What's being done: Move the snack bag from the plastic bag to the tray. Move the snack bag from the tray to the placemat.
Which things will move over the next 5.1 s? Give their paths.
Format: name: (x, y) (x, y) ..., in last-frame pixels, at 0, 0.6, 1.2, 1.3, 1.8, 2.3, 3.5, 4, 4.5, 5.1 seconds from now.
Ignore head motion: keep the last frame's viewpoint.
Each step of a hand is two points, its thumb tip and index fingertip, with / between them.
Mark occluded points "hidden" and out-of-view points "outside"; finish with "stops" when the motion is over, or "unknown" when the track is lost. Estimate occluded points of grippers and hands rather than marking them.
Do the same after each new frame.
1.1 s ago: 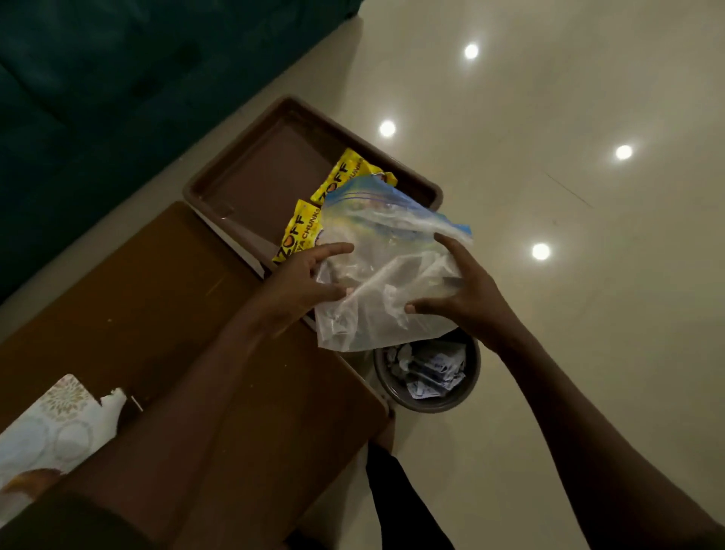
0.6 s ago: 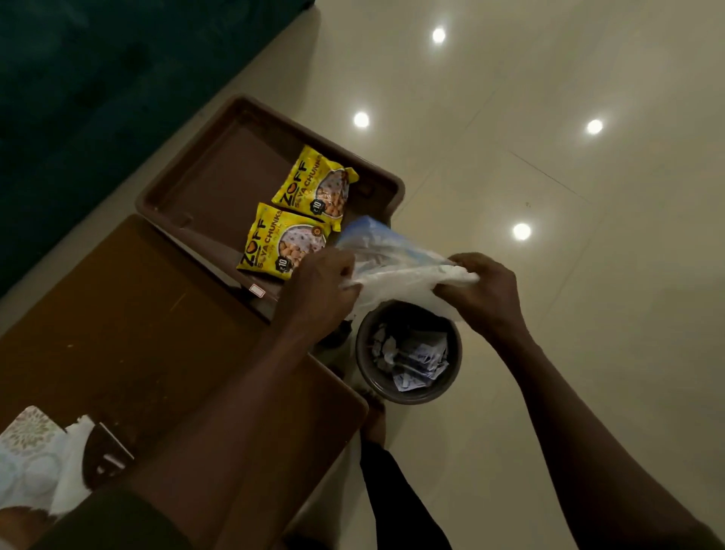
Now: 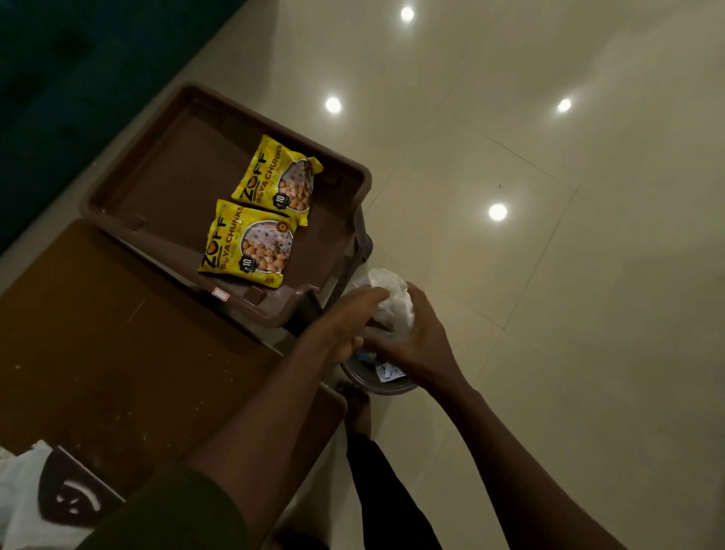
clear plastic zip bag with blue seal: (389, 304) (409, 322) (380, 342) (380, 342) (380, 342) (380, 342) (380, 342) (380, 342) hidden hidden
yellow Zoff soya chunks packet: (249, 244) (249, 244) (249, 244) (249, 244) (249, 244) (243, 242) (190, 238) outside outside outside
yellow Zoff soya chunks packet: (278, 180) (278, 180) (278, 180) (278, 180) (278, 180) (274, 180) (244, 148) outside outside (38, 531)
left hand: (388, 293)/(394, 297) (348, 304)/(350, 309) (308, 309)/(313, 318) (288, 303)/(293, 312) (214, 267)/(215, 273) (223, 232)/(218, 251) (171, 250)/(131, 243) outside outside outside
right hand: (362, 330)/(386, 287) (408, 337)/(429, 300) (391, 304)/(391, 291) (386, 286)/(384, 275) (348, 227)/(339, 220) (299, 158)/(290, 148) (222, 155)/(226, 136) outside outside outside

